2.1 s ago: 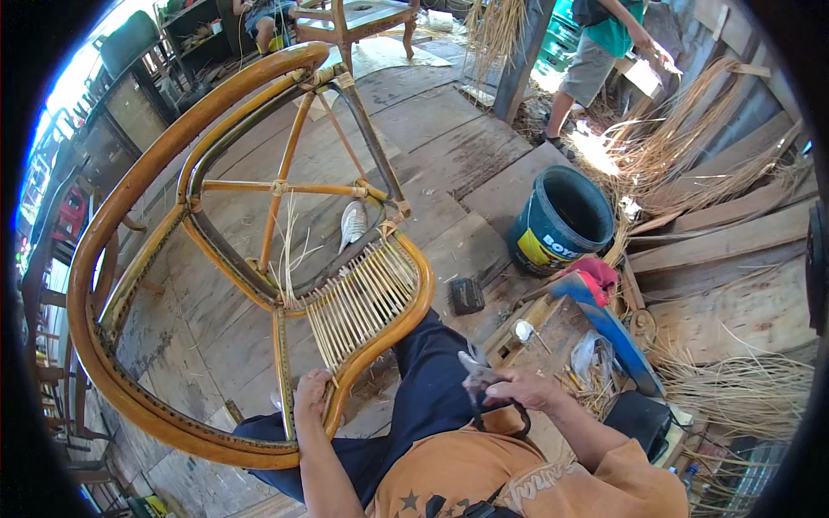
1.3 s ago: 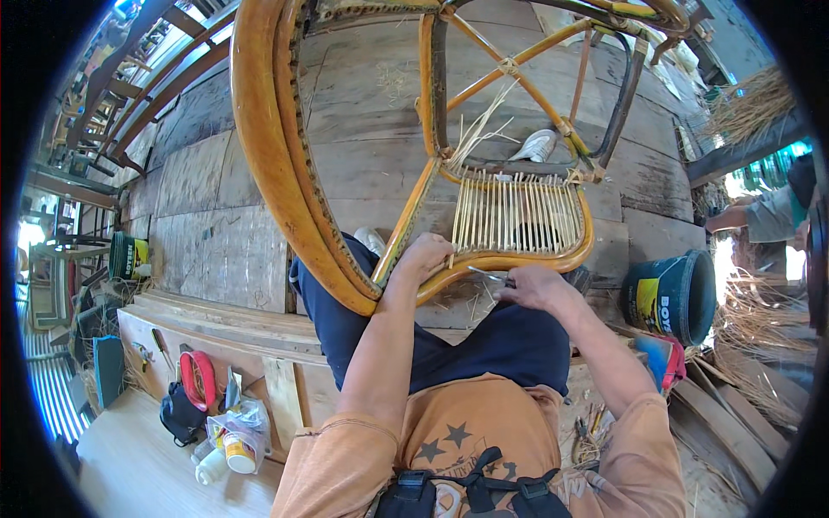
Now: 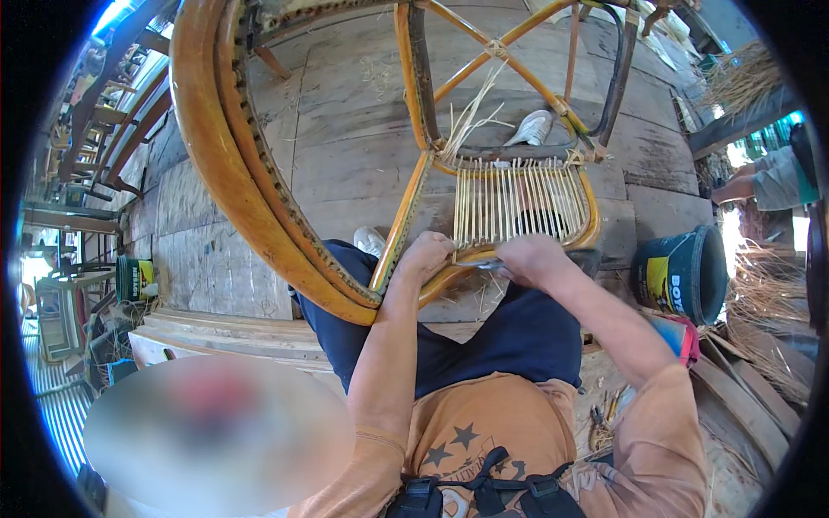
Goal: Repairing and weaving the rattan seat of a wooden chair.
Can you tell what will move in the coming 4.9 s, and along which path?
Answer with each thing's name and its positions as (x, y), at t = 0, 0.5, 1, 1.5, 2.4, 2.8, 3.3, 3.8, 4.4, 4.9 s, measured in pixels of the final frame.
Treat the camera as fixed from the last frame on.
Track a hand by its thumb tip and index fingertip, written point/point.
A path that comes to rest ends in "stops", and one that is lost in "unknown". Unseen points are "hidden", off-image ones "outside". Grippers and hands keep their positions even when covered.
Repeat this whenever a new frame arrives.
metal cutters with black loop handles: (484, 264) (588, 403) (572, 409) (613, 422) stops
left hand: (457, 244)/(456, 251) (445, 249)/(445, 256) (435, 242)/(434, 249) (439, 243)/(439, 246) (447, 245)/(447, 251) (452, 244)/(452, 251) (456, 243)/(455, 249) (445, 246)/(445, 251) stops
right hand: (509, 272)/(512, 264) (572, 408)/(584, 410) (549, 425)/(574, 418) (538, 309)/(561, 285) (531, 310)/(538, 291) (559, 265)/(554, 263) (546, 266)/(545, 264) stops

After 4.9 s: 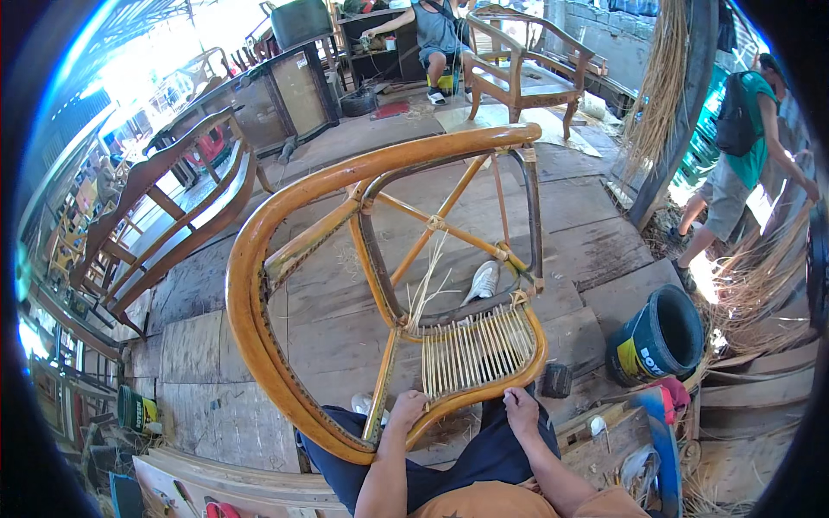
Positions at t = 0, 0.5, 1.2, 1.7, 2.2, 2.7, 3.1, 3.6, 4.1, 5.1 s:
left hand: (424, 397)/(428, 402) (427, 395)/(429, 401) (426, 397)/(428, 401) (425, 397)/(428, 402) (412, 395)/(413, 400) (414, 404)/(412, 404) (427, 394)/(428, 397) (423, 400)/(424, 401) (411, 398)/(413, 401) (417, 395)/(411, 398)
right hand: (508, 394)/(508, 391) (508, 393)/(508, 391) (508, 393)/(508, 391) (506, 396)/(507, 393) (536, 410)/(535, 407) (601, 457)/(606, 453) (610, 449)/(612, 445) (611, 449)/(614, 444) (614, 442)/(615, 441) (610, 441)/(607, 441)

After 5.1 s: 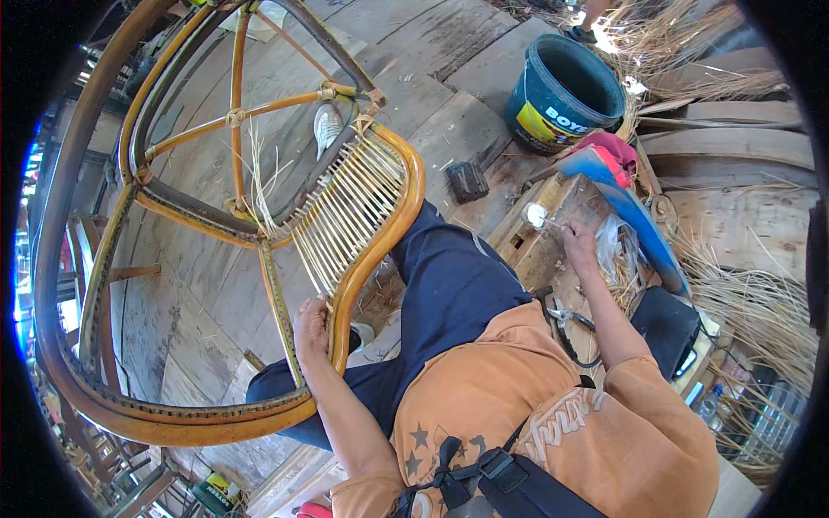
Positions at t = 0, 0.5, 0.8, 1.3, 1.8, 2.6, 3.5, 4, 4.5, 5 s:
thin wooden glue stick: (556, 224) (549, 223) (475, 221) (349, 287) (345, 290) (344, 290) stops
left hand: (323, 296)/(321, 303) (324, 304)/(327, 310) (331, 291)/(336, 295) (324, 287)/(330, 289) stops
right hand: (563, 226)/(560, 226) (555, 232)/(555, 228) (501, 217)/(493, 215) (367, 274)/(372, 274) (361, 276)/(362, 278) (366, 278)/(362, 276) (364, 281)/(362, 280) (364, 281)/(361, 281) (364, 279)/(362, 280) (359, 285)/(357, 283)

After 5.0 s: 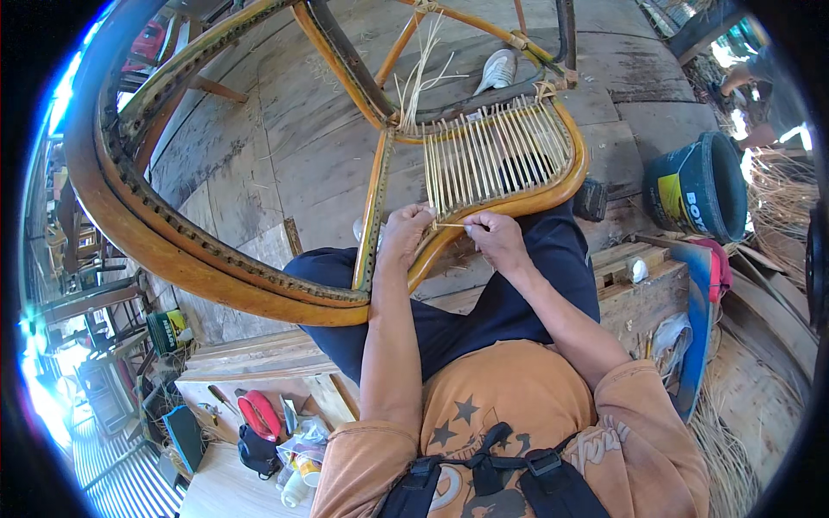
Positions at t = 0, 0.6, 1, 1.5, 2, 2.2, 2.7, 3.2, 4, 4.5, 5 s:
thin wooden glue stick: (452, 225) (543, 222) (647, 295) (641, 297) (635, 300) stops
left hand: (436, 207)/(436, 211) (433, 213)/(434, 216) (416, 217)/(418, 217) (429, 211)/(427, 213) stops
right hand: (469, 226)/(467, 223) (564, 233)/(559, 228) (653, 308)/(657, 299) (612, 253)/(620, 236) (540, 247)/(540, 232) (492, 256)/(488, 244) (455, 253)/(446, 239) (456, 252)/(446, 236) stops

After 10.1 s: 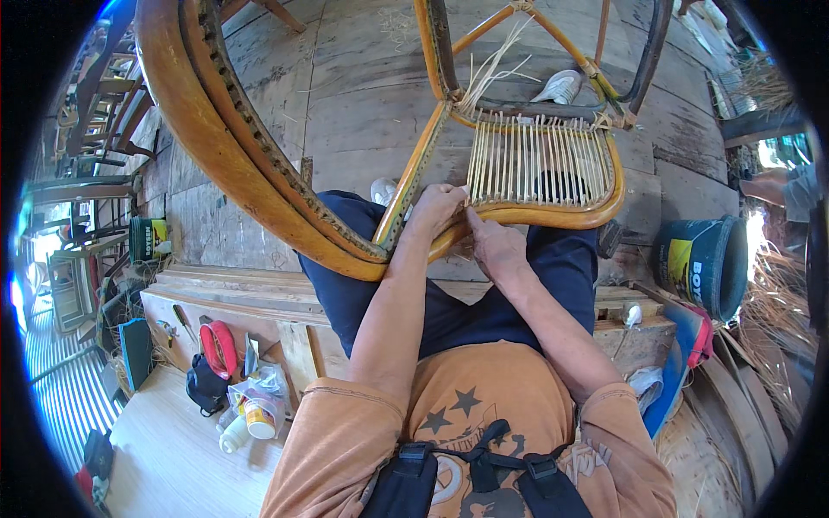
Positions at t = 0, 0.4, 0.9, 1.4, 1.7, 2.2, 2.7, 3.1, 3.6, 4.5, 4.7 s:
metal cutters with black loop handles: hidden hidden hidden hidden hidden hidden hidden hidden (566, 403) (615, 356) (601, 347)
left hand: (468, 193)/(467, 201) (472, 195)/(471, 198) (473, 198)/(473, 199) (473, 196)/(472, 199) (470, 198)/(470, 200) (466, 199)/(464, 200) (465, 198)/(461, 200) (464, 210)/(464, 207) (440, 191)/(438, 195) (464, 198)/(462, 201) (475, 179)/(474, 187)
right hand: (482, 242)/(473, 208) (482, 244)/(473, 211) (486, 244)/(477, 211) (486, 239)/(475, 213) (483, 240)/(473, 213) (479, 246)/(470, 214) (481, 239)/(471, 208) (486, 249)/(483, 224) (595, 395)/(595, 395) (617, 353)/(619, 343) (593, 352)/(592, 331)

